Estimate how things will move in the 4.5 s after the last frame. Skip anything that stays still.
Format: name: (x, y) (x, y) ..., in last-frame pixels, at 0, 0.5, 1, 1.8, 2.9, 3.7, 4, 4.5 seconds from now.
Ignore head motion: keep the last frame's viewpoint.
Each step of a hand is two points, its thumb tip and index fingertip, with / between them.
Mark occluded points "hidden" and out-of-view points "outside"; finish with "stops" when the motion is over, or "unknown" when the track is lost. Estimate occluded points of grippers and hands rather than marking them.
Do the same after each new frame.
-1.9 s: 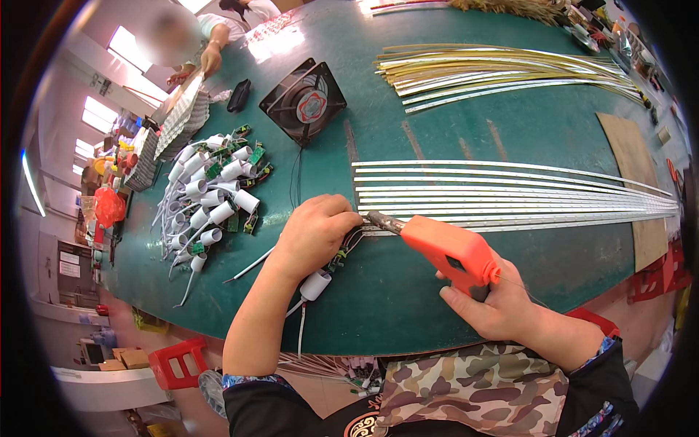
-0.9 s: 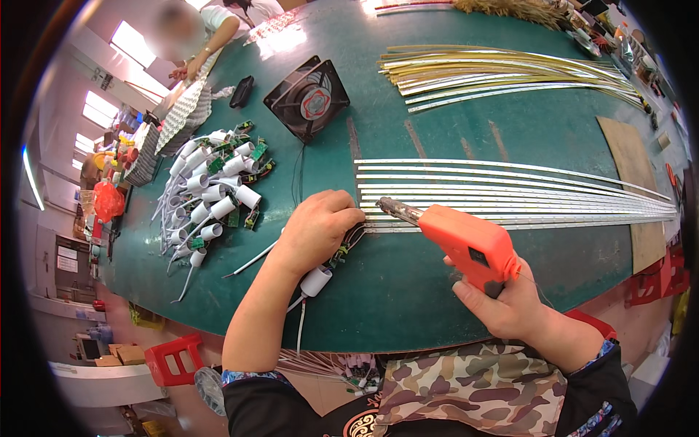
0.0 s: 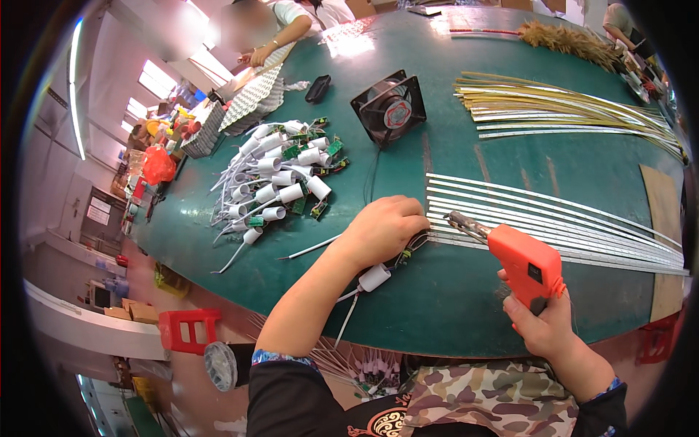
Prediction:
orange soldering gun: (524, 259) (536, 256) (534, 213) (470, 219) (494, 212) (549, 225) stops
white end cap with driver board and cable: (318, 188) (317, 188) (384, 236) (458, 257) (458, 298) (362, 224) stops
left hand: (414, 230)/(424, 227) (318, 212)/(308, 210) (373, 252)/(365, 232) (450, 263)/(433, 235) (459, 256)/(457, 251) (402, 217)/(400, 214) (411, 209)/(409, 200) (412, 199)/(411, 191)
right hand: (511, 302)/(513, 265) (520, 301)/(527, 264) (509, 269)/(510, 235) (462, 269)/(477, 208) (472, 261)/(495, 200) (513, 274)/(520, 244) (514, 271)/(520, 257) (513, 270)/(520, 259)

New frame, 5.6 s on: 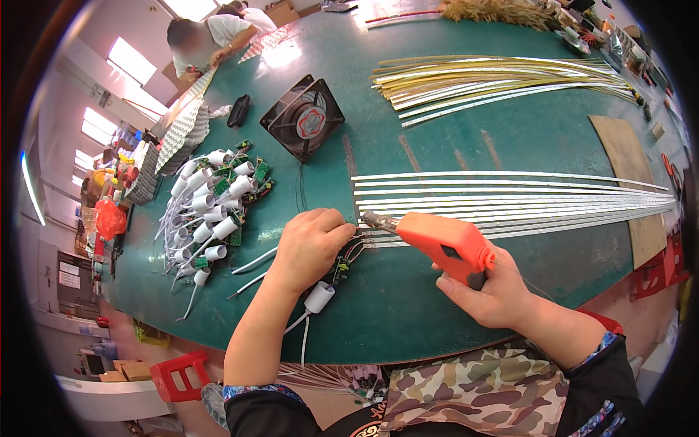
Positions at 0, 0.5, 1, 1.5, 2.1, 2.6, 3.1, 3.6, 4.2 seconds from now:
right hand: (442, 286)/(439, 245) (439, 289)/(433, 243) (444, 289)/(443, 244) (445, 287)/(444, 240) (440, 283)/(438, 236) (437, 285)/(434, 240) (442, 286)/(440, 242) (446, 284)/(447, 236) (449, 287)/(450, 236)

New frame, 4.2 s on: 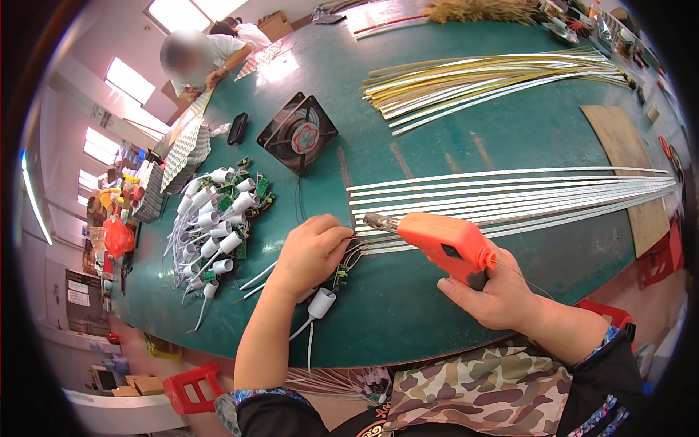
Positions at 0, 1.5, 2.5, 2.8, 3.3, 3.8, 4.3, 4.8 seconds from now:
orange soldering gun: (446, 241) (436, 248) (449, 242) (450, 240) (469, 232) (480, 220) (477, 226) (473, 200)
white end cap with driver board and cable: (321, 304) (321, 304) (321, 304) (321, 304) (321, 304) (351, 316) stops
white end cap with driver board and cable: hidden hidden hidden hidden hidden (312, 315) (320, 303) (320, 303)
white end cap with driver board and cable: (299, 251) (299, 253) (300, 251) (300, 251) (289, 267) (312, 295) (309, 286) (309, 286)
white end cap with driver board and cable: (229, 243) (229, 243) (229, 243) (229, 243) (229, 243) (229, 243) (227, 246) (288, 268)
left hand: (346, 242)/(348, 236) (344, 243)/(350, 238) (344, 244)/(349, 238) (344, 243)/(345, 235) (351, 275)/(333, 236) (351, 281)/(329, 246) (239, 252)/(227, 228) (271, 249)/(293, 236)
right hand: (444, 288)/(443, 239) (438, 289)/(434, 247) (446, 287)/(446, 241) (448, 286)/(447, 238) (463, 281)/(460, 247) (476, 270)/(470, 232) (474, 273)/(470, 240) (451, 263)/(453, 213)

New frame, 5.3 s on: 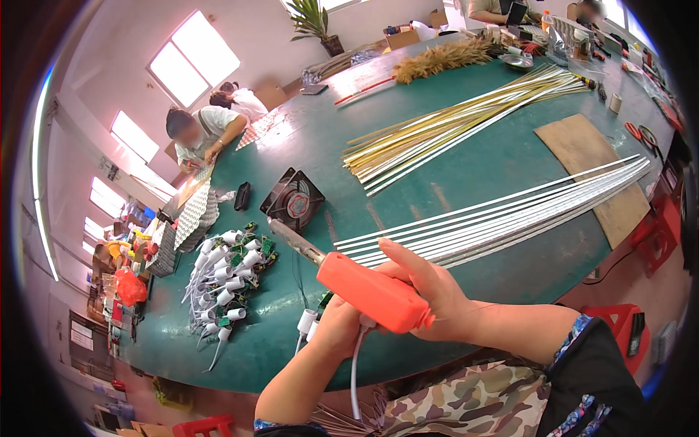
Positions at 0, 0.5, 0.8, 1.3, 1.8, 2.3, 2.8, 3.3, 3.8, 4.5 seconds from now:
orange soldering gun: (371, 292) (397, 240) (419, 219) (392, 253) (391, 241) (420, 236) (410, 237) (450, 200) (444, 221) (418, 256)
white end cap with driver board and cable: (367, 320) (382, 330) (379, 322) (392, 314) (400, 314) (382, 334) (373, 341) (235, 283) (291, 298) (299, 294)
left hand: (371, 285)/(389, 280) (387, 311)/(376, 272) (367, 305)/(370, 276) (382, 300)/(371, 278) (380, 301)/(373, 280) (369, 299)/(378, 284) (390, 312)/(390, 298) (272, 273)/(255, 260) (323, 279)/(318, 274) (333, 281)/(337, 275)
right hand: (380, 316)/(381, 239) (384, 286)/(387, 260) (399, 270)/(403, 249) (400, 297)/(399, 245) (408, 285)/(401, 235) (408, 288)/(409, 257) (404, 291)/(405, 260) (431, 258)/(439, 232) (433, 273)/(435, 251) (414, 291)/(411, 265)

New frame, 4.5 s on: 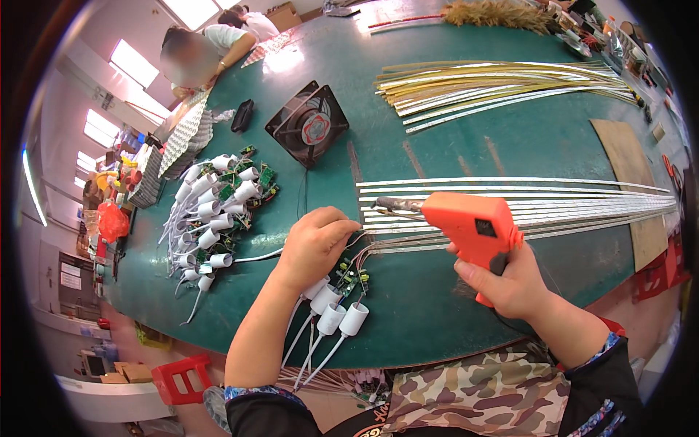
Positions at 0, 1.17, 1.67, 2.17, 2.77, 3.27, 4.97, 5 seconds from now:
orange soldering gun: (472, 225) (444, 248) (454, 241) (457, 238) (456, 236) (447, 244) (454, 238) (454, 238)
right hand: (462, 268)/(460, 234) (442, 290)/(439, 243) (448, 285)/(449, 236) (450, 280)/(453, 231) (451, 278)/(453, 230) (445, 283)/(444, 238) (448, 281)/(450, 234) (448, 280)/(451, 233)

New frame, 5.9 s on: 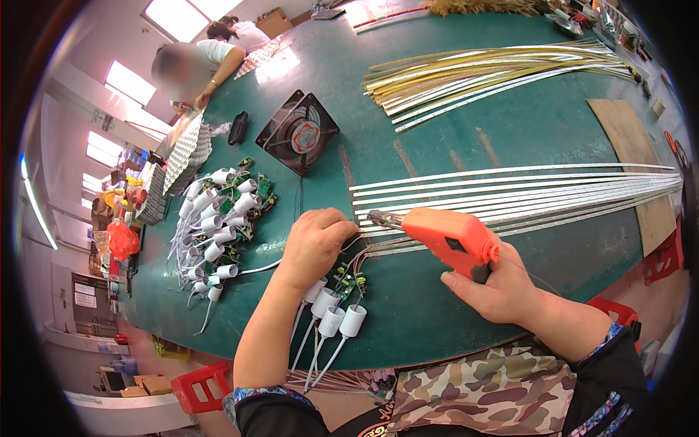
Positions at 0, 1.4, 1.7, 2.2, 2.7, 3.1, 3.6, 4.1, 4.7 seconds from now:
orange soldering gun: (450, 237) (457, 233) (459, 227) (477, 210) (475, 209) (485, 190) (437, 211) (442, 275) (482, 190)
white end cap with driver board and cable: (303, 253) (303, 255) (302, 254) (309, 279) (302, 287) stops
white end cap with driver board and cable: (227, 271) (227, 271) (227, 271) (227, 271) (221, 262) (224, 263) (387, 285) (402, 314) (389, 289)
left hand: (349, 234)/(352, 229) (345, 237)/(355, 231) (344, 236)/(352, 229) (339, 280)/(323, 254) (248, 263)/(233, 251) (249, 273)/(239, 252) (398, 285)/(391, 233) (422, 273)/(413, 240) (397, 278)/(396, 264)
right hand: (447, 280)/(447, 233) (451, 278)/(453, 227) (451, 272)/(453, 225) (472, 258)/(467, 216) (469, 257)/(465, 215) (479, 227)/(470, 206) (417, 284)/(434, 179) (429, 285)/(463, 213) (443, 243)/(449, 234)

